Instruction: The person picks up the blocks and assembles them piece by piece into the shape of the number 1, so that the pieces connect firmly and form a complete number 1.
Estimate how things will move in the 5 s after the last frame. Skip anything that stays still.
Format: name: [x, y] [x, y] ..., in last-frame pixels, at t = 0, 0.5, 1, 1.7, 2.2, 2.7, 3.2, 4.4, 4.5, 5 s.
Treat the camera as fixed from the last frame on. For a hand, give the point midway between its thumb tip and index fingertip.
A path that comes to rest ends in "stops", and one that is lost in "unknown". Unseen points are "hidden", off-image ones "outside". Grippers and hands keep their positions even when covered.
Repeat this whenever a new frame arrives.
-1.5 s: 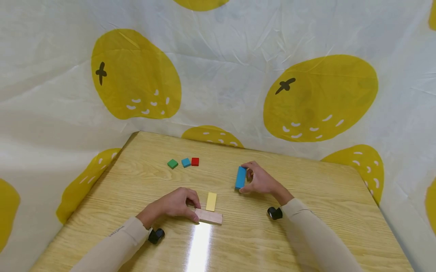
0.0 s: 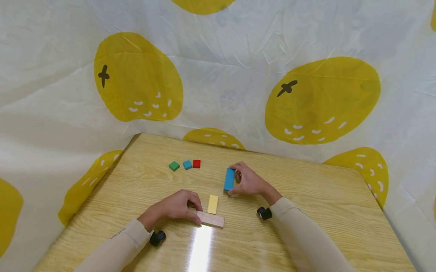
long blue rectangular block: [229, 180] [226, 181] [223, 181] [218, 181] [216, 181] stops
right hand: [233, 180] [229, 181] [227, 181] [222, 181] stops

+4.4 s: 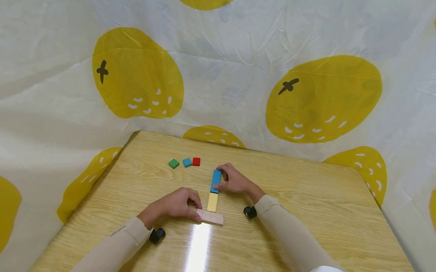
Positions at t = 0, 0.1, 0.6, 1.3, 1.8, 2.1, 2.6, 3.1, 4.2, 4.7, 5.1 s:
right hand: [219, 178] [219, 179] [219, 179] [219, 179] [220, 176] [218, 172] [213, 165] [207, 159] [201, 164] [204, 162] [206, 161]

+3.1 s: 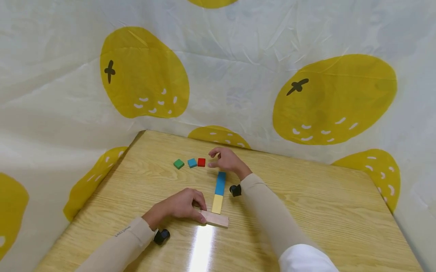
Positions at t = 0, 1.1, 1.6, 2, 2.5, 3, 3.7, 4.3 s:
small red square block: [202, 162] [201, 162] [205, 160] [207, 160] [211, 161] [217, 160] [223, 163] [225, 164]
right hand: [212, 160] [206, 164] [209, 163] [211, 162] [215, 162] [221, 162] [227, 165] [230, 165]

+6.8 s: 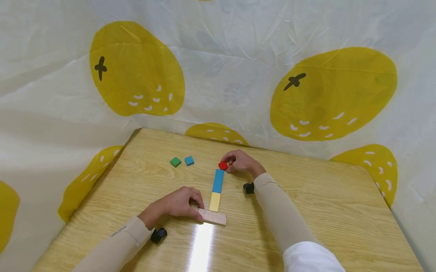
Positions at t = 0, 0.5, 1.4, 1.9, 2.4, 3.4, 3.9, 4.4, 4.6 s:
left hand: [207, 218] [208, 218] [208, 218] [208, 210] [202, 181] [192, 160] stops

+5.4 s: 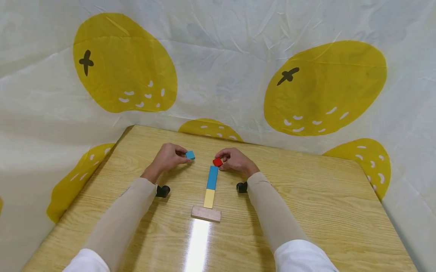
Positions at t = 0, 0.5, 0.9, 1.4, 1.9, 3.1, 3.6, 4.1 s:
small blue square block: [190, 155] [196, 157] [200, 158] [203, 159] [206, 160] stops
left hand: [193, 158] [198, 160] [203, 161] [206, 162] [209, 162] [211, 164] stops

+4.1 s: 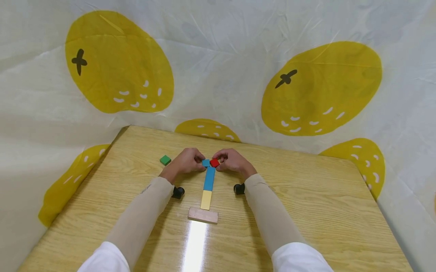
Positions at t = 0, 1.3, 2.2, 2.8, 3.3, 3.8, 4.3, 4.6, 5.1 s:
small green square block: [165, 160] hidden [164, 159] [165, 159] [170, 159] [177, 160] [181, 161] [184, 162] [188, 163]
left hand: [209, 165] [194, 161] [169, 161] [170, 161] [174, 161] [181, 162] [186, 162] [188, 164] [192, 165]

